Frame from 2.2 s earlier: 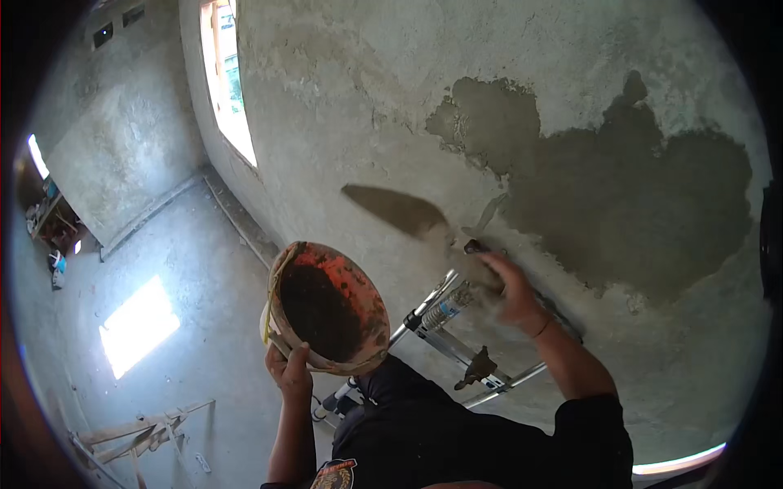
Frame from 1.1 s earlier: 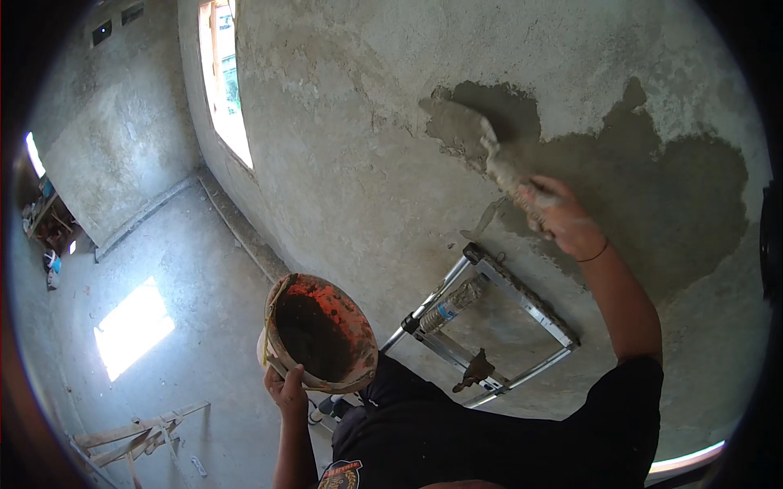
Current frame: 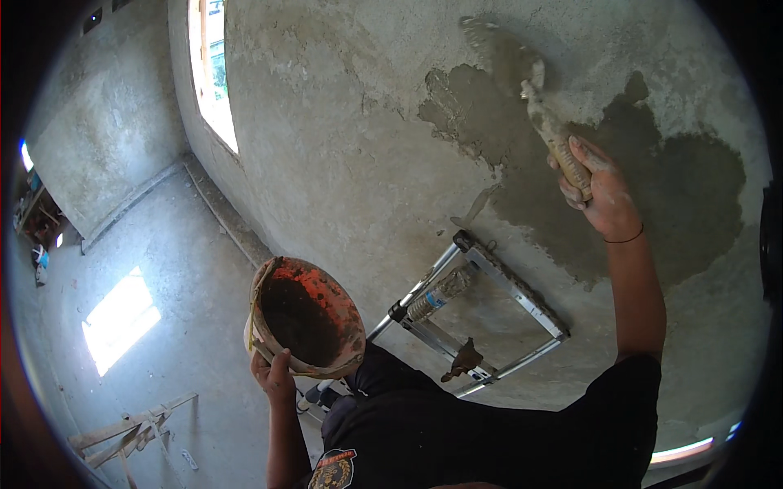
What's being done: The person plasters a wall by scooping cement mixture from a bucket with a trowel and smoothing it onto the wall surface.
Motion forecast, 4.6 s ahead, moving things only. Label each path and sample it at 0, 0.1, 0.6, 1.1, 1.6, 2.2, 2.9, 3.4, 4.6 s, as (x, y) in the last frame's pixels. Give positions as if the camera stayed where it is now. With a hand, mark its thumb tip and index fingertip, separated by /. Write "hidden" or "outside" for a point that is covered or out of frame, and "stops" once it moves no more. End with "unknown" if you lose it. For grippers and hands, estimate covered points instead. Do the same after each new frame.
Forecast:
orange cement bucket: (306, 318) (307, 316) (307, 321) (304, 325) (302, 326) (299, 331) (297, 337) (285, 345) (333, 317)
cement-covered pointed trowel: (512, 112) (511, 114) (517, 126) (544, 106) (490, 142) (482, 146) (529, 131) (448, 263) (368, 343)
left hand: (283, 354)/(282, 348) (285, 353)/(283, 348) (283, 356)/(282, 349) (281, 361)/(280, 352) (277, 364)/(275, 355) (273, 367)/(273, 362) (272, 370)/(270, 361) (250, 375)/(247, 360) (297, 355)/(294, 355)

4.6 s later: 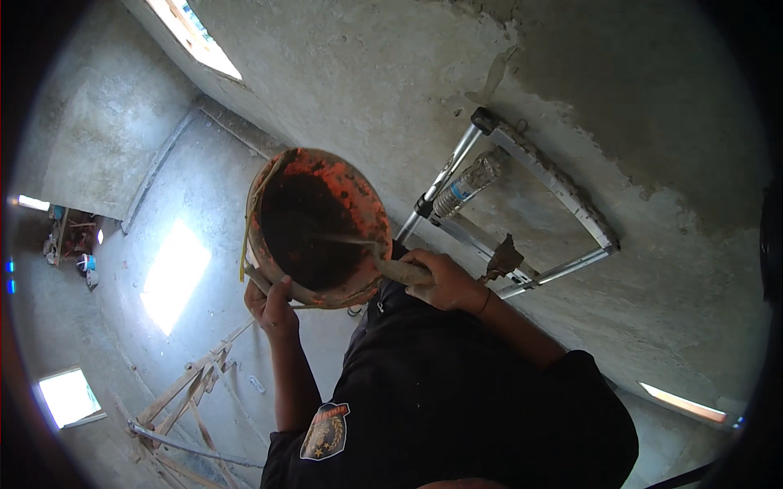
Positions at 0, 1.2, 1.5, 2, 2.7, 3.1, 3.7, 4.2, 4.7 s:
orange cement bucket: (318, 227) (311, 226) (315, 226) (308, 223) (321, 213) (317, 210) (306, 218) (309, 218) (309, 224)
cement-covered pointed trowel: (369, 248) (365, 242) (369, 220) (359, 203) (381, 179) (443, 35) outside outside outside
left hand: (283, 278)/(282, 277) (314, 284)/(309, 283) (310, 283)/(307, 282) (298, 268)/(297, 264) (293, 253)/(294, 243) (290, 247)/(291, 238) (283, 254)/(284, 251) (285, 256)/(285, 244) (286, 261)/(287, 257)
right hand: (411, 288)/(406, 263) (396, 256)/(398, 248) (404, 242)/(403, 227) (404, 240)/(398, 209) (423, 225)/(419, 206) (477, 105)/(474, 82) outside outside outside

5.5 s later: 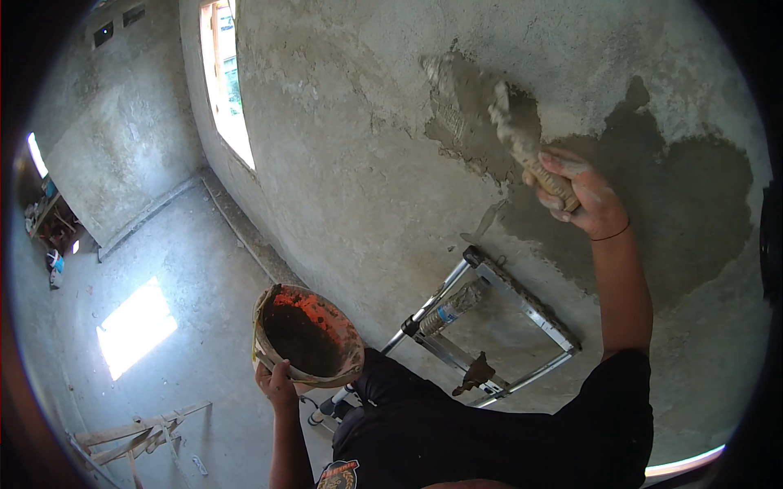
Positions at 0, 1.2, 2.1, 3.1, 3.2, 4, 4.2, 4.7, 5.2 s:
cement-covered pointed trowel: (499, 116) (481, 130) (479, 150) (497, 116) (481, 132) (484, 140) (490, 134) (480, 142) (423, 226)
right hand: (546, 149)/(534, 157) (517, 158)/(509, 169) (510, 175)/(502, 186) (520, 155)/(511, 162) (515, 162)/(506, 169) (512, 172)/(502, 166) (507, 176)/(496, 171) (508, 173)/(496, 170) (458, 265)/(447, 249)

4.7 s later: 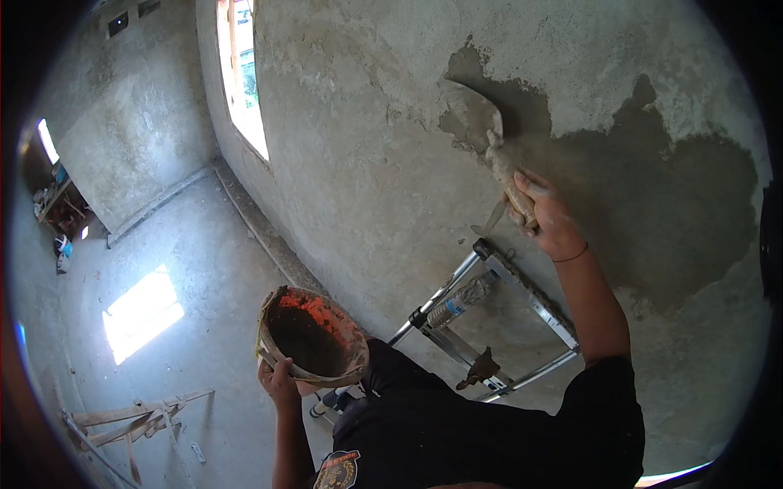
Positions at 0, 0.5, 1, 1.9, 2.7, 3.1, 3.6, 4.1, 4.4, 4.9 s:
orange cement bucket: (313, 337) (312, 331) (344, 291) (356, 289) (346, 309) (337, 311) (335, 314) (331, 319) stops
cement-covered pointed trowel: (493, 139) (433, 223) (382, 322) (390, 289) (485, 193) (539, 127) (557, 109) (533, 113) (560, 87) (491, 124)
left hand: (285, 362)/(286, 355) (299, 352)/(297, 346) (332, 344)/(325, 344) (323, 335)/(322, 331) (313, 332)/(315, 325) (306, 335)/(308, 326) (303, 338)/(305, 329) (301, 343)/(304, 332) (299, 344)/(301, 333) (298, 345)/(299, 337)
right hand: (521, 172)/(509, 169) (467, 264)/(457, 248) (416, 353)/(407, 330) (424, 333)/(426, 302) (508, 259)/(509, 237) (575, 171)/(557, 175) (592, 160)/(574, 161) (564, 157)/(550, 157) (584, 134)/(570, 133) (525, 152)/(513, 161)

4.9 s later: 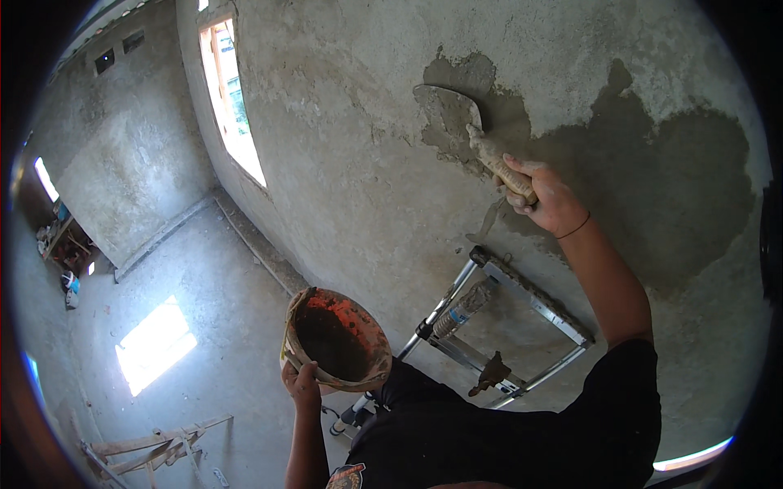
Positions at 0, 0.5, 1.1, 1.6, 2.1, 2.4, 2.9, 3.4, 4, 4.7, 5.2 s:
orange cement bucket: (336, 340) (333, 338) (337, 341) (338, 340) (339, 341) (338, 342) (332, 344) (328, 352) (308, 361) (316, 353) (312, 355)
cement-covered pointed trowel: (473, 133) (504, 94) (480, 138) (500, 125) (536, 86) (522, 109) (525, 122) (580, 75) (489, 147) stops
left hand: (311, 365)/(311, 357) (309, 364)/(309, 356) (311, 367)/(312, 358) (311, 365)/(312, 359) (311, 365)/(313, 358) (310, 366)/(311, 358) (304, 369)/(304, 365) (298, 380)/(298, 367) (280, 387)/(279, 374) stops
right hand: (509, 156)/(499, 167) (544, 137)/(533, 141) (507, 181)/(502, 180) (537, 163)/(527, 161) (568, 129)/(556, 122) (573, 137)/(557, 141) (582, 159)/(563, 160) (598, 137)/(582, 122) (515, 190)/(514, 178) (509, 186)/(509, 178) (516, 177)/(512, 168)

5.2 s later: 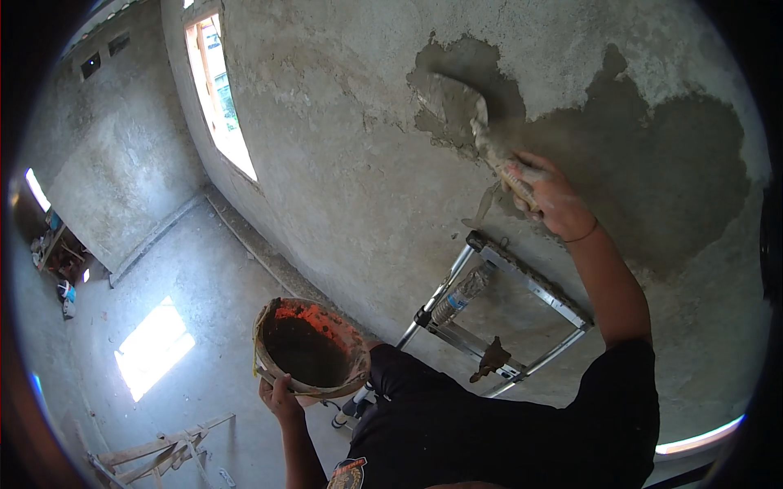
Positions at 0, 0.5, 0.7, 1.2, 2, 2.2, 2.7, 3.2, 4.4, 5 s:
orange cement bucket: (312, 348) (315, 350) (314, 350) (315, 357) (318, 354) (318, 353) (323, 332) (338, 315) (378, 312) (381, 291)
cement-covered pointed trowel: (480, 128) (478, 125) (499, 107) (477, 136) (483, 118) (520, 82) (407, 304) (386, 347) (427, 304) (465, 263)
left hand: (284, 379)/(284, 366) (288, 379)/(287, 371) (287, 381)/(286, 370) (287, 388)/(287, 375) (291, 385)/(291, 377) (292, 384)/(291, 373) (309, 376)/(303, 366) (341, 375)/(335, 371) (345, 350)/(345, 342) (336, 322)/(338, 310)
right hand: (512, 160)/(507, 152) (508, 163)/(503, 153) (515, 158)/(512, 145) (494, 177)/(492, 163) (506, 159)/(504, 149) (530, 141)/(524, 128) (443, 343)/(434, 333) (420, 366)/(413, 348) (457, 343)/(461, 321) (485, 316)/(486, 304)

